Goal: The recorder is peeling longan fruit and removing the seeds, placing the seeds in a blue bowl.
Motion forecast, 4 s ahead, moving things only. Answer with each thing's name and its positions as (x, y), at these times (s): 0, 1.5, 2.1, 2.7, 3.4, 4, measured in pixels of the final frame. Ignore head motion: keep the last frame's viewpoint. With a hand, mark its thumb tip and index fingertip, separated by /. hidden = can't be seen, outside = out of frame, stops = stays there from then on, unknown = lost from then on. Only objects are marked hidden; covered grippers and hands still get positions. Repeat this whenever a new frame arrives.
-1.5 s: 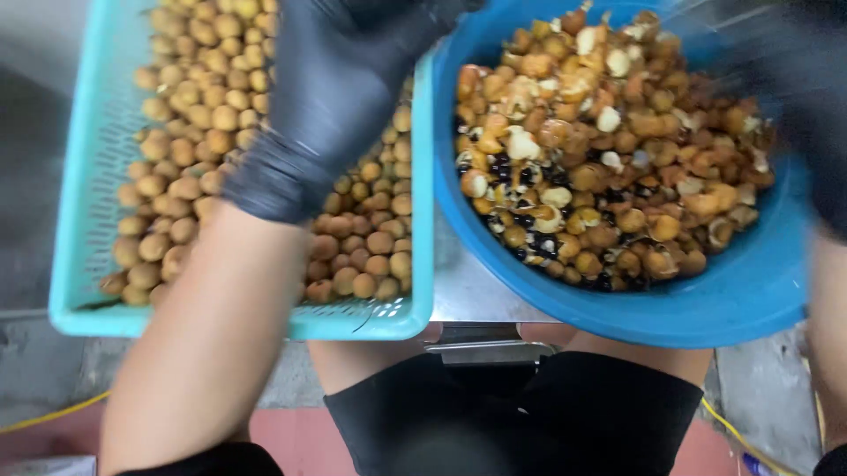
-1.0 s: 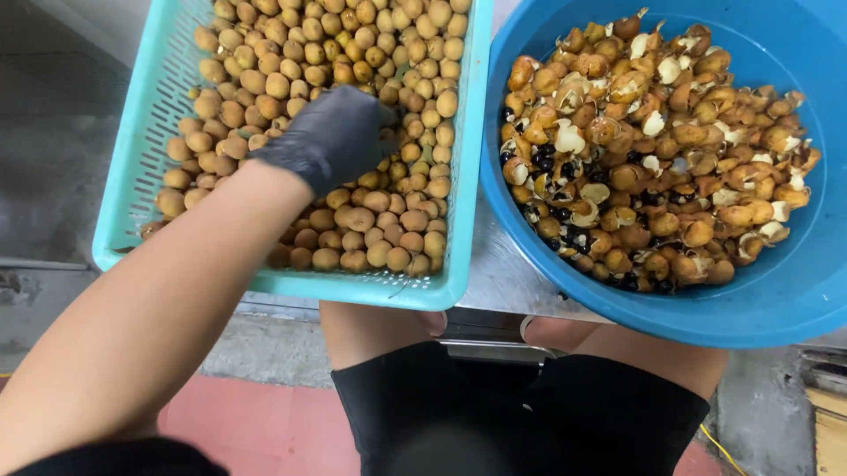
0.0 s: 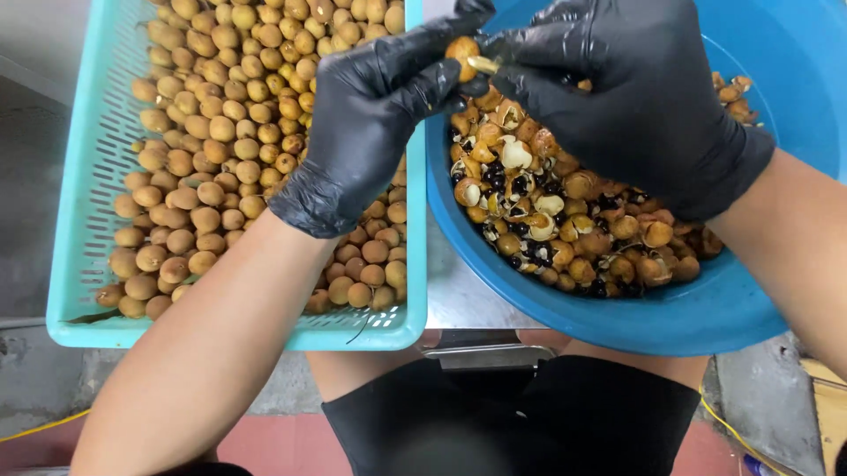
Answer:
small brass pitting tool: (510, 70) hidden (508, 87) hidden hidden hidden
longan fruit: (462, 57) (491, 86) (480, 79) (490, 83) (488, 102) (485, 97)
left hand: (456, 72)/(470, 24) (479, 102)/(479, 56) (486, 107)/(478, 56) (489, 105)/(485, 64) (485, 109)/(501, 88) (483, 112)/(502, 74)
right hand: (509, 77)/(509, 56) (528, 103)/(519, 73) (517, 106)/(520, 70) (533, 112)/(522, 90) (527, 128)/(521, 96) (558, 116)/(558, 82)

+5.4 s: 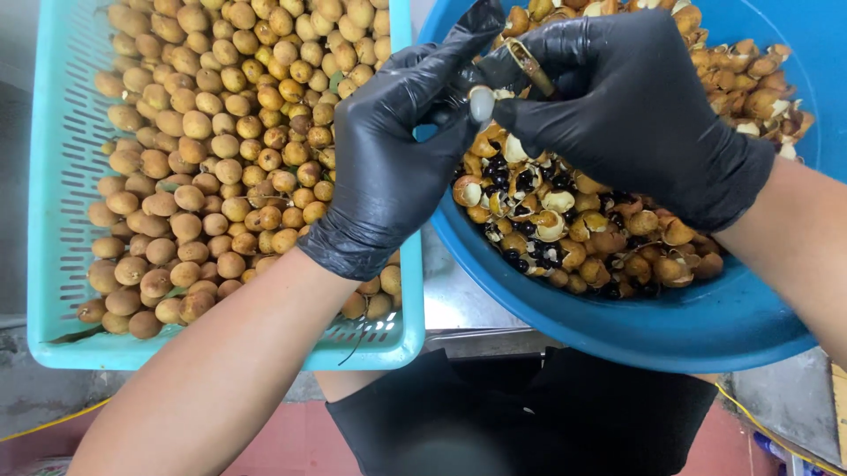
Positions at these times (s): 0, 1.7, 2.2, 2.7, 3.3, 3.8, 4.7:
small brass pitting tool: (529, 67) hidden hidden (705, 12) (548, 88) (544, 102) (530, 93)
longan fruit: hidden hidden hidden (483, 105) (493, 87) (452, 53) (489, 84)
left hand: (486, 105)/(476, 45) (360, 129)/(344, 121) (374, 69)/(394, 47) (477, 122)/(499, 64) (481, 100)/(488, 62) (441, 74)/(457, 23) (466, 96)/(478, 63)

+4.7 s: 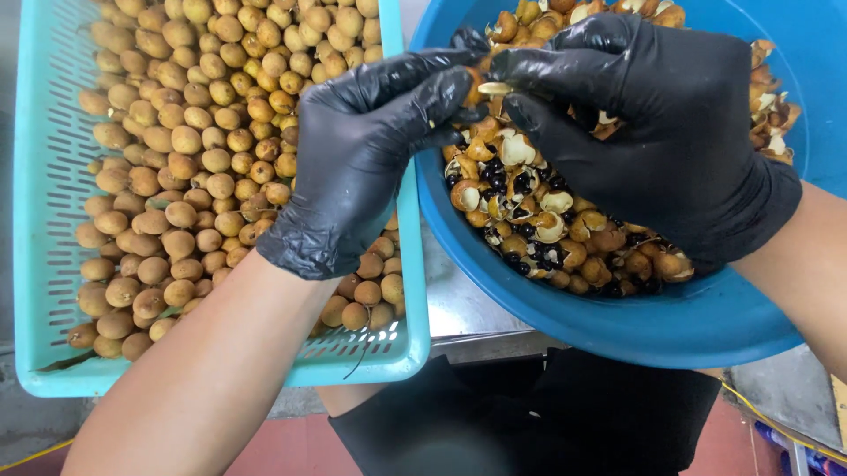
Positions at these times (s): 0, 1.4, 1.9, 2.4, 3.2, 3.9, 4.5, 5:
small brass pitting tool: (513, 91) hidden hidden hidden hidden hidden (560, 86) (543, 81)
longan fruit: (472, 85) (499, 81) (504, 70) (493, 60) (516, 99) (524, 108) (512, 104) (501, 114)
left hand: (450, 97)/(460, 64) (498, 109)/(489, 58) (502, 102)/(493, 54) (485, 93)/(481, 35) (512, 122)/(524, 69) (516, 132)/(524, 77) (520, 125)/(524, 55) (489, 124)/(505, 61)

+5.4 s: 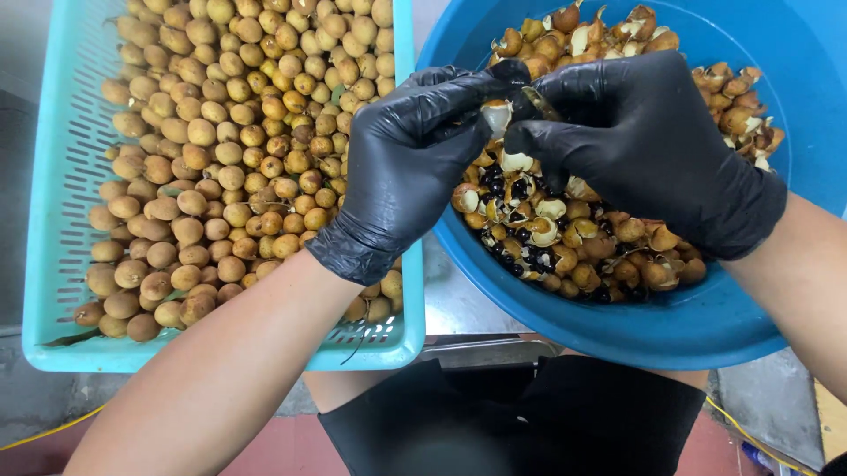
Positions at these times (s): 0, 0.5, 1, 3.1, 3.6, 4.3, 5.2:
small brass pitting tool: (540, 103) (574, 81) (554, 117) hidden (523, 84) (567, 131) (576, 128)
longan fruit: hidden hidden hidden (340, 182) (464, 78) (487, 115) (494, 109)
left hand: (488, 124)/(501, 85) (487, 141)/(510, 90) (497, 129)/(504, 88) (328, 170)/(343, 148) (462, 105)/(460, 39) (488, 139)/(474, 72) (495, 144)/(488, 72)
right hand: (530, 131)/(525, 108) (547, 118)/(544, 114) (532, 141)/(544, 119) unknown

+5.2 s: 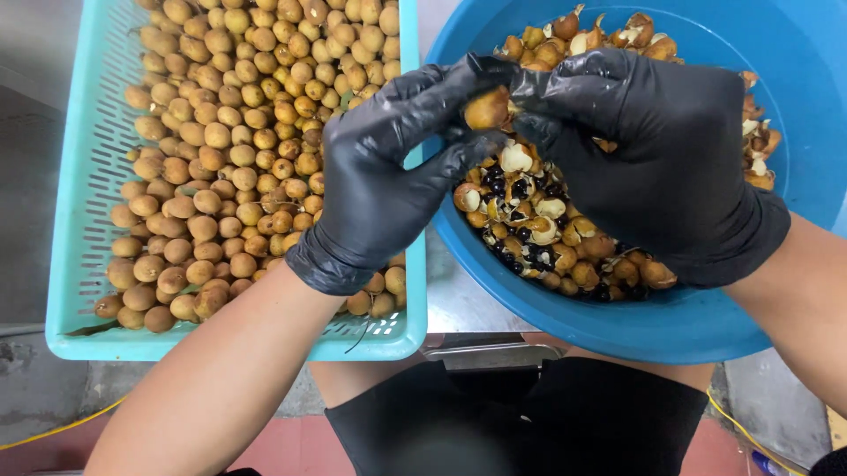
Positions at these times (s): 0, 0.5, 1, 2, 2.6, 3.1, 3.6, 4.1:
small brass pitting tool: (562, 126) hidden hidden (532, 133) (556, 104) (557, 109) (555, 104) (542, 131)
longan fruit: (486, 108) (500, 128) (501, 127) (477, 133) (482, 125) (487, 134) (489, 128) (479, 135)
left hand: (488, 141)/(479, 74) (482, 155)/(496, 102) (498, 141)/(510, 91) (491, 152)/(494, 102) (483, 136)/(481, 90) (485, 141)/(484, 88) (476, 132)/(488, 85) (485, 142)/(492, 85)
right hand: (532, 125)/(539, 100) (542, 143)/(531, 113) (543, 146)/(528, 126) (514, 155)/(502, 121) (514, 131)/(507, 106) (516, 126)/(516, 109) (512, 134)/(505, 117) (506, 137)/(502, 117)

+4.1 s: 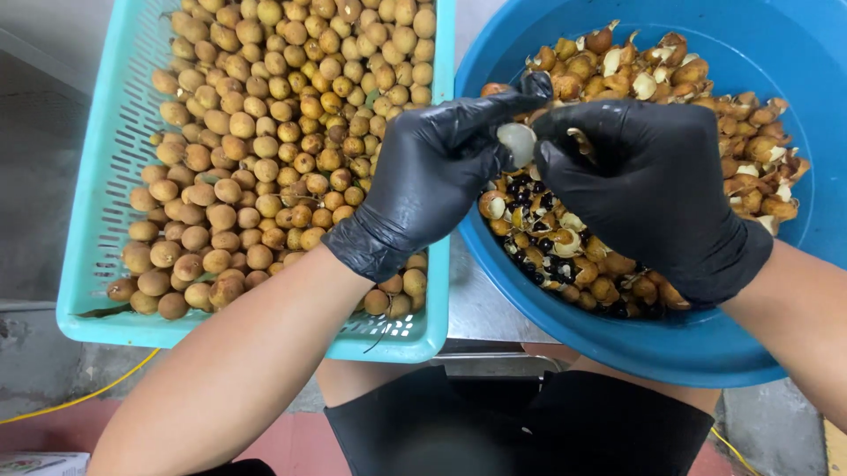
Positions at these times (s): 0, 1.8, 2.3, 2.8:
small brass pitting tool: (582, 143) hidden hidden (557, 34)
left hand: (521, 150)/(534, 94) (382, 170)/(386, 166) (556, 47)/(552, 22) (482, 15)/outside

